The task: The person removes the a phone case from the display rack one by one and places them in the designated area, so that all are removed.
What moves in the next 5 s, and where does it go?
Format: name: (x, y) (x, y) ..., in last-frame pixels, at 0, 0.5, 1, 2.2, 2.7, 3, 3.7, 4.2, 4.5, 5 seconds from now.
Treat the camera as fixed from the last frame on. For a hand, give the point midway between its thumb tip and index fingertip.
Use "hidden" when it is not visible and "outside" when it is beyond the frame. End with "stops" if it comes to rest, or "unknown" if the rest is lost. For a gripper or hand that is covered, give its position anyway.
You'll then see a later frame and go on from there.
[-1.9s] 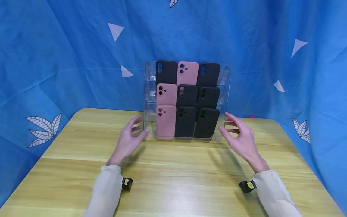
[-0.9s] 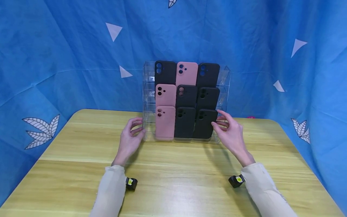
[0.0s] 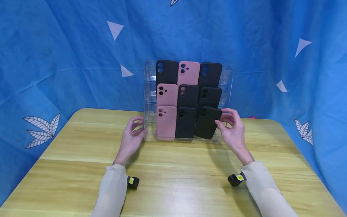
black phone case: (208, 122) (213, 117) (209, 123) (186, 147) (180, 152) (179, 153) (172, 156) (170, 159) stops
right hand: (219, 116) (226, 111) (222, 116) (197, 134) (189, 138) (186, 139) (180, 142) (177, 145) stops

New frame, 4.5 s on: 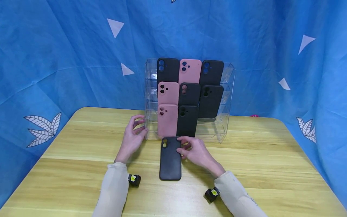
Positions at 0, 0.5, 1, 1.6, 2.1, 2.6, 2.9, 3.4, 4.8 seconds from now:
black phone case: (187, 121) (187, 121) (187, 121) (187, 121) (187, 121) (187, 121) (187, 121) (187, 121) (195, 119)
right hand: (178, 145) (178, 146) (180, 143) (188, 131) (196, 124) (198, 121) (196, 121) (197, 122) (204, 119)

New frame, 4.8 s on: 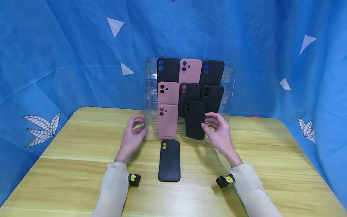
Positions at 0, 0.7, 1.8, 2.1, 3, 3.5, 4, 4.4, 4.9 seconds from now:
black phone case: (195, 120) (198, 125) (196, 143) (197, 147) (196, 154) (194, 158) (193, 159) stops
right hand: (204, 120) (208, 123) (205, 139) (204, 142) (202, 150) (201, 153) (200, 154) stops

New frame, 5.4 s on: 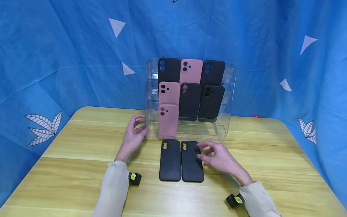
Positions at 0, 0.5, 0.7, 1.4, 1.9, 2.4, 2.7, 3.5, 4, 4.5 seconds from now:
right hand: (198, 151) (196, 141) (195, 137) (188, 126) (184, 123) (181, 122) (179, 121) (179, 121) (179, 121) (183, 119)

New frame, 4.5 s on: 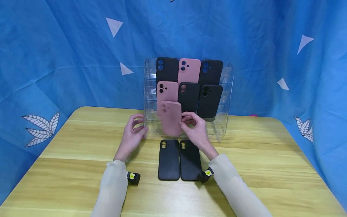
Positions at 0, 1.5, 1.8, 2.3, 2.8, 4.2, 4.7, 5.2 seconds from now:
pink phone case: (171, 119) (189, 126) (193, 129) (198, 134) (204, 140) (213, 157) (212, 160) (210, 161)
right hand: (181, 119) (199, 123) (203, 126) (208, 130) (214, 135) (221, 151) (219, 153) (216, 155)

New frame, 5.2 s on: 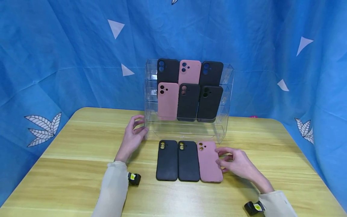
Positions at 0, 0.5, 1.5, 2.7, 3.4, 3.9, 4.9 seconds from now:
black phone case: (210, 102) (210, 102) (210, 102) (210, 102) (209, 103) (209, 103) (215, 96)
right hand: (216, 156) (218, 150) (223, 122) (221, 100) (219, 96) (219, 96) (227, 89)

